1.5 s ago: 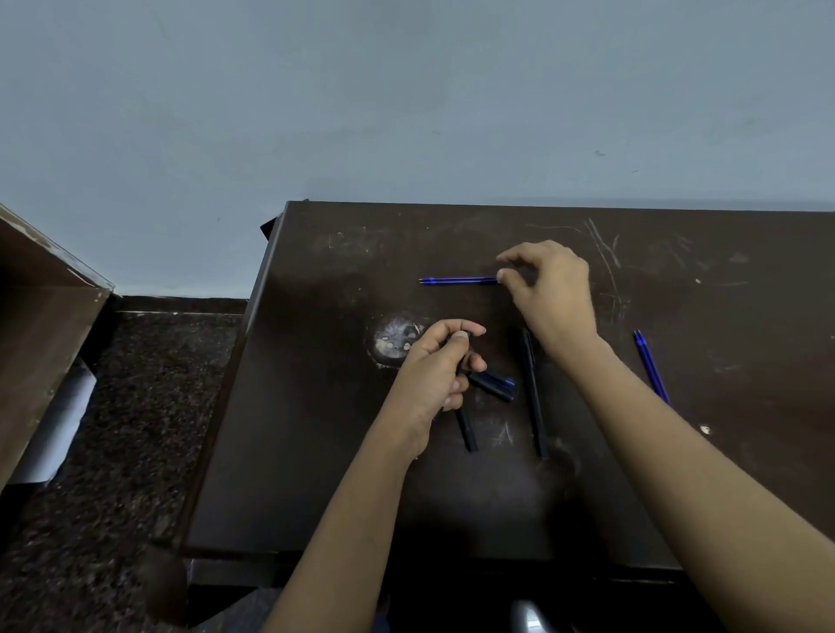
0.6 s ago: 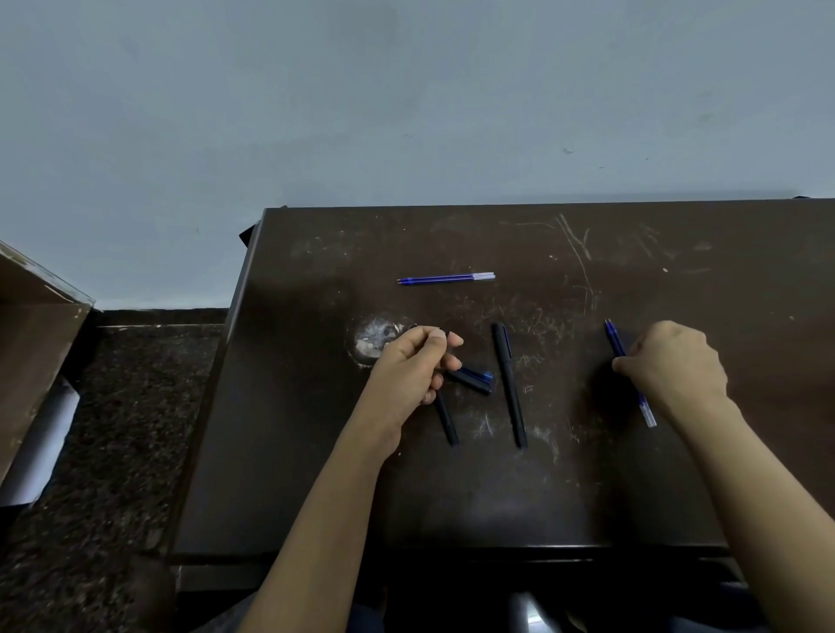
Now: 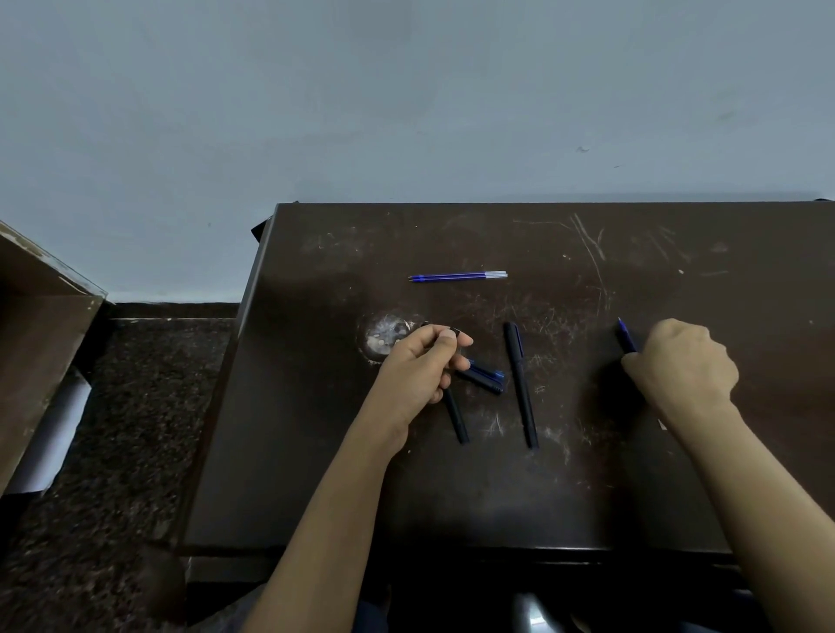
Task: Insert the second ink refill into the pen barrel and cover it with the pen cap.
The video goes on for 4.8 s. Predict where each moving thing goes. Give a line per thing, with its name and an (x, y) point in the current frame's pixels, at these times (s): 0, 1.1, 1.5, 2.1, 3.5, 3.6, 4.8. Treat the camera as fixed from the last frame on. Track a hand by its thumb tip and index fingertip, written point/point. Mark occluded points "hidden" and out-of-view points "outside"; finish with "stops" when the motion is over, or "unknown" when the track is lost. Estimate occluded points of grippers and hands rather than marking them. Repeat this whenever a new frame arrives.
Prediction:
blue ink refill: (630, 347) (526, 304) (489, 321) (460, 302) hidden hidden hidden
black pen barrel: (451, 335) (467, 351) (464, 347) (443, 328) (466, 356) (467, 354) (455, 359)
pen grip section with blue tip: (488, 372) (488, 372) (488, 372) (473, 363) (494, 326) (496, 326) (490, 331)
left hand: (448, 333)/(473, 342) (462, 342)/(489, 351) (459, 336)/(482, 351) (439, 321)/(462, 315) (460, 345)/(482, 357) (461, 351)/(484, 356) (476, 352)/(476, 357)
right hand: (638, 356)/(661, 359) (531, 299)/(521, 297) (480, 342)/(464, 336) (479, 358)/(477, 351) (493, 329)/(482, 319) (494, 330)/(483, 319) (482, 336)/(480, 332)

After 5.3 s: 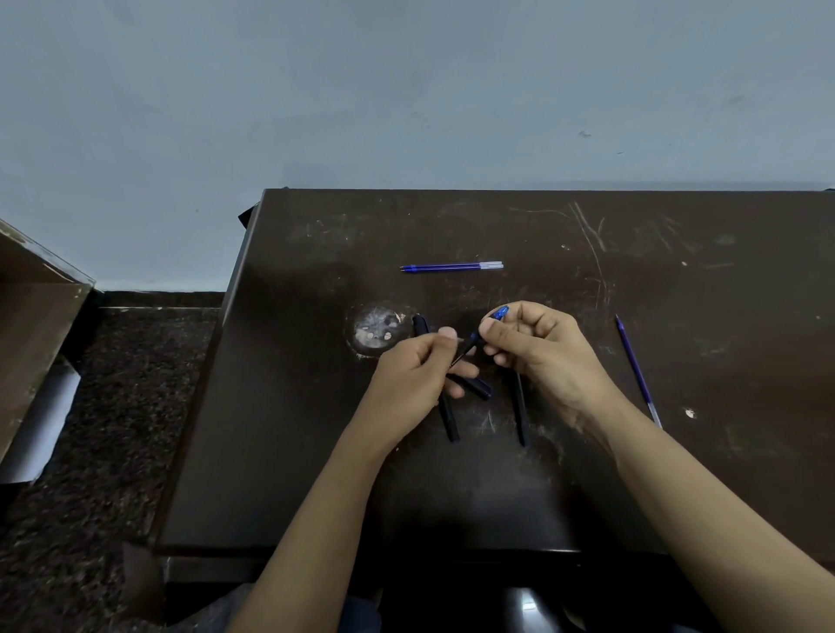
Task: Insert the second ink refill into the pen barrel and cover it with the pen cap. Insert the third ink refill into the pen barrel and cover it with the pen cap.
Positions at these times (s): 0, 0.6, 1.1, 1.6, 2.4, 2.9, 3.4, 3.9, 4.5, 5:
black pen barrel: (455, 359) (449, 353) (456, 355) (456, 367) (462, 343) (429, 330) (428, 339) (444, 345) (467, 343) (497, 373)
pen grip section with blue tip: (488, 325) (486, 324) (483, 324) (487, 322) (487, 320) (450, 300) (463, 322) hidden hidden hidden
black pen cap: (475, 386) (475, 386) (475, 386) (475, 386) (475, 386) (467, 370) (511, 310) (481, 340) (489, 304) (499, 335)
black capped pen: (518, 402) (518, 402) (518, 402) (518, 402) (518, 402) (518, 402) (518, 402) (518, 402) (518, 402) (531, 380)
left hand: (457, 331)/(475, 349) (470, 343)/(465, 341) (458, 335)/(479, 351) (464, 333)/(484, 366) (458, 332)/(475, 362) (429, 322)/(447, 321) (434, 334)/(445, 325) (457, 344)/(459, 332) (471, 325)/(469, 337) (497, 353)/(480, 352)
right hand: (479, 326)/(478, 328) (480, 326)/(478, 329) (477, 330)/(477, 329) (490, 320)/(461, 305) (474, 322)/(468, 316) (463, 374)/(469, 360) (521, 315)/(503, 298) (493, 339)/(483, 333) (516, 342)/(527, 326) (510, 367)/(517, 347)

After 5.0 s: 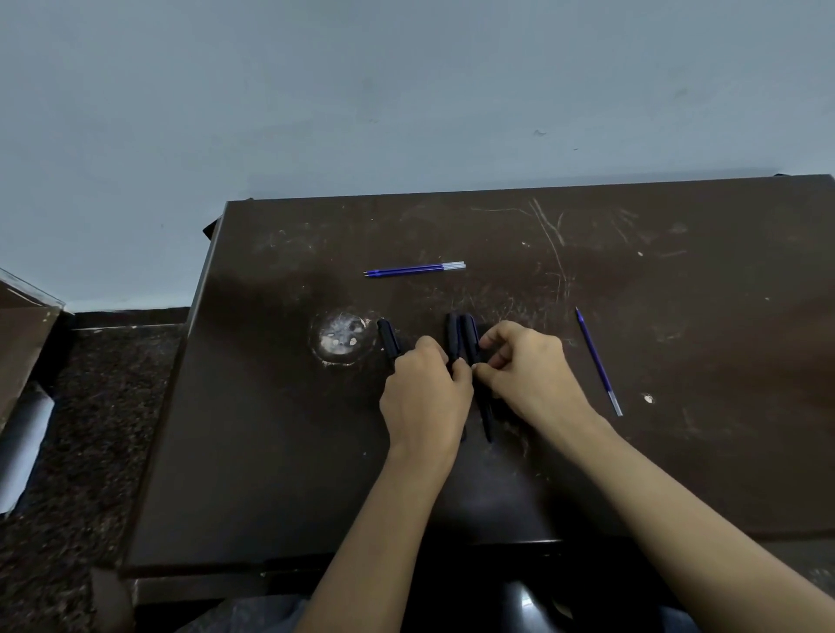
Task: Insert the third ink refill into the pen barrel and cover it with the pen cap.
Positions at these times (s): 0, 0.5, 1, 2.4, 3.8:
black pen barrel: (458, 372) (466, 394) stops
black pen cap: (388, 338) (388, 338) (388, 338) (388, 338) (442, 345)
left hand: (459, 352)/(443, 352) (460, 355)/(446, 343) (469, 362)/(447, 344) (446, 342)/(438, 332) (446, 346)/(449, 347)
right hand: (474, 365)/(480, 345) (472, 366)/(478, 346) (479, 365)/(487, 345) (480, 362)/(491, 344) (457, 326)/(453, 334)

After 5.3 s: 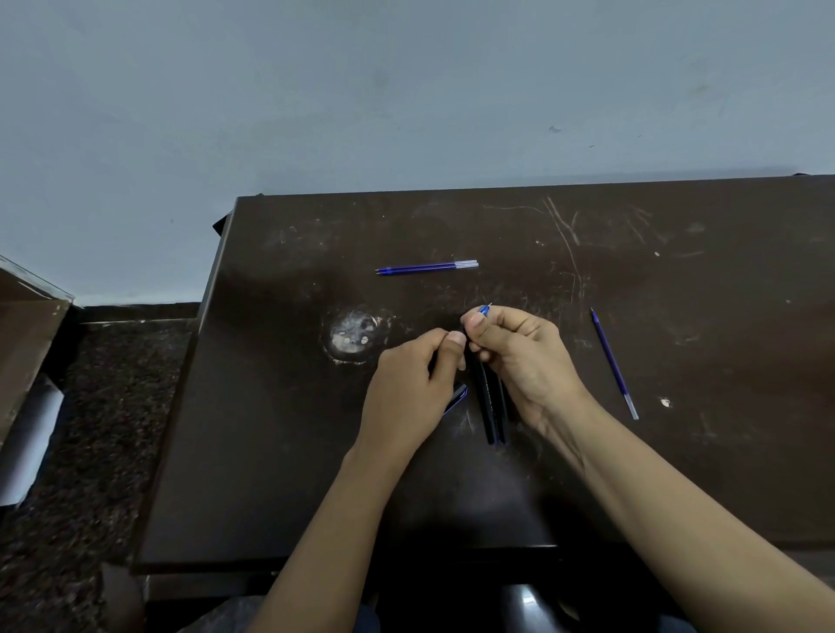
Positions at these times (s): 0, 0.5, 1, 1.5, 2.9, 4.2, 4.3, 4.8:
pen grip section with blue tip: (478, 318) (475, 314) (472, 316) (472, 316) (527, 278) (445, 381) stops
blue ink refill: hidden hidden hidden hidden (471, 315) (487, 253) (483, 203) (408, 284)
left hand: (458, 331)/(461, 369) (454, 323)/(475, 362) (459, 328)/(476, 350) (460, 332)/(461, 341) (436, 331)/(461, 339) (419, 325)/(445, 334) (407, 323)/(434, 328) (398, 317)/(422, 320)
right hand: (466, 316)/(460, 331) (457, 314)/(452, 301) (463, 324)/(455, 304) (472, 325)/(458, 296) (519, 287)/(522, 260) (492, 239)/(493, 237) (487, 193)/(482, 192) (420, 283)/(417, 274)

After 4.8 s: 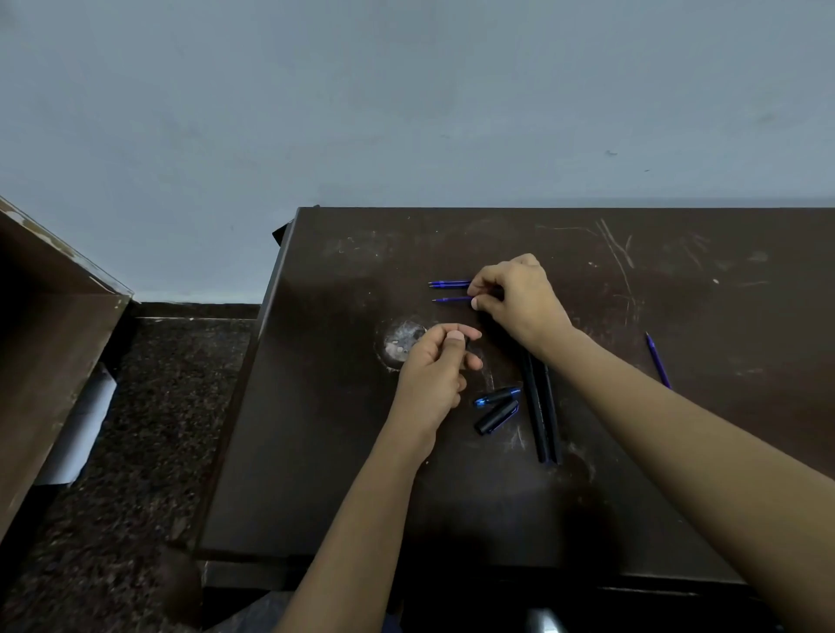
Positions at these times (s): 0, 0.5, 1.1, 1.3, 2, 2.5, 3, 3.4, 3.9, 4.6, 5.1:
black pen barrel: hidden hidden hidden hidden (453, 340) (481, 344) (494, 351) (466, 336) (466, 335) (473, 347) (483, 351)
pen grip section with blue tip: (497, 395) (497, 395) (497, 395) (497, 395) (497, 395) (497, 395) (497, 395) (497, 395) (486, 386) (550, 301) (542, 311)
blue ink refill: (467, 299) (461, 291) (462, 289) (462, 288) (486, 291) stops
blue ink refill: (659, 363) (659, 363) (659, 363) (659, 363) (677, 395) (611, 337) (572, 311) (501, 312) (497, 312) (514, 325) (516, 336)
left hand: (457, 331)/(481, 335) (462, 331)/(486, 337) (460, 334)/(485, 338) (460, 332)/(485, 338) (459, 337)/(484, 340) (474, 338)/(505, 347) (491, 342)/(516, 350) (467, 327)/(493, 334) (465, 330)/(488, 312) (472, 336)/(503, 325) (482, 344)/(496, 344)
right hand: (475, 298)/(472, 290) (468, 288)/(466, 269) (476, 282)/(465, 273) (478, 281)/(465, 273) (649, 363)/(691, 358) (613, 318)/(602, 330) (567, 302)/(560, 300) (505, 364)/(496, 352) (494, 380)/(484, 374) (552, 297)/(555, 289) (532, 318)/(526, 301)

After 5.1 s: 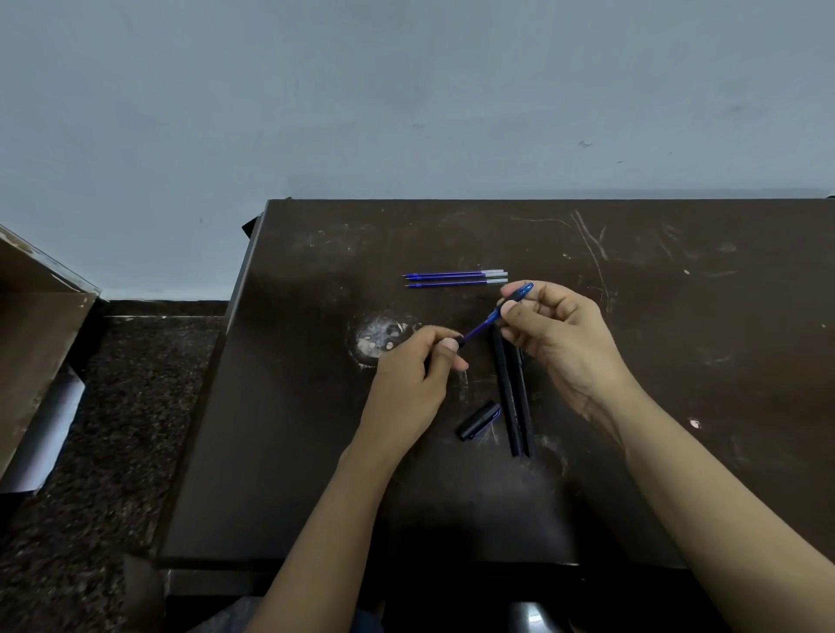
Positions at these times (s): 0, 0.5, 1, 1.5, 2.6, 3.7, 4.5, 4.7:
black pen barrel: (453, 345) (449, 352) (445, 353) (439, 357) (439, 358) (439, 355) (438, 348) (416, 342)
pen grip section with blue tip: (510, 303) (490, 323) (486, 324) (485, 326) (483, 322) (479, 323) (475, 315) (445, 298)
left hand: (451, 337)/(466, 337) (457, 340)/(476, 352) (451, 337)/(467, 352) (461, 347)/(462, 345) (467, 349)/(468, 331) (459, 340)/(471, 338) (457, 332)/(467, 342) (428, 321)/(444, 319)
right hand: (500, 310)/(495, 293) (485, 331)/(478, 315) (481, 330)/(476, 315) (475, 329)/(473, 319) (472, 328)/(470, 321) (473, 330)/(468, 316) (471, 343)/(475, 315) (477, 442)/(460, 407)

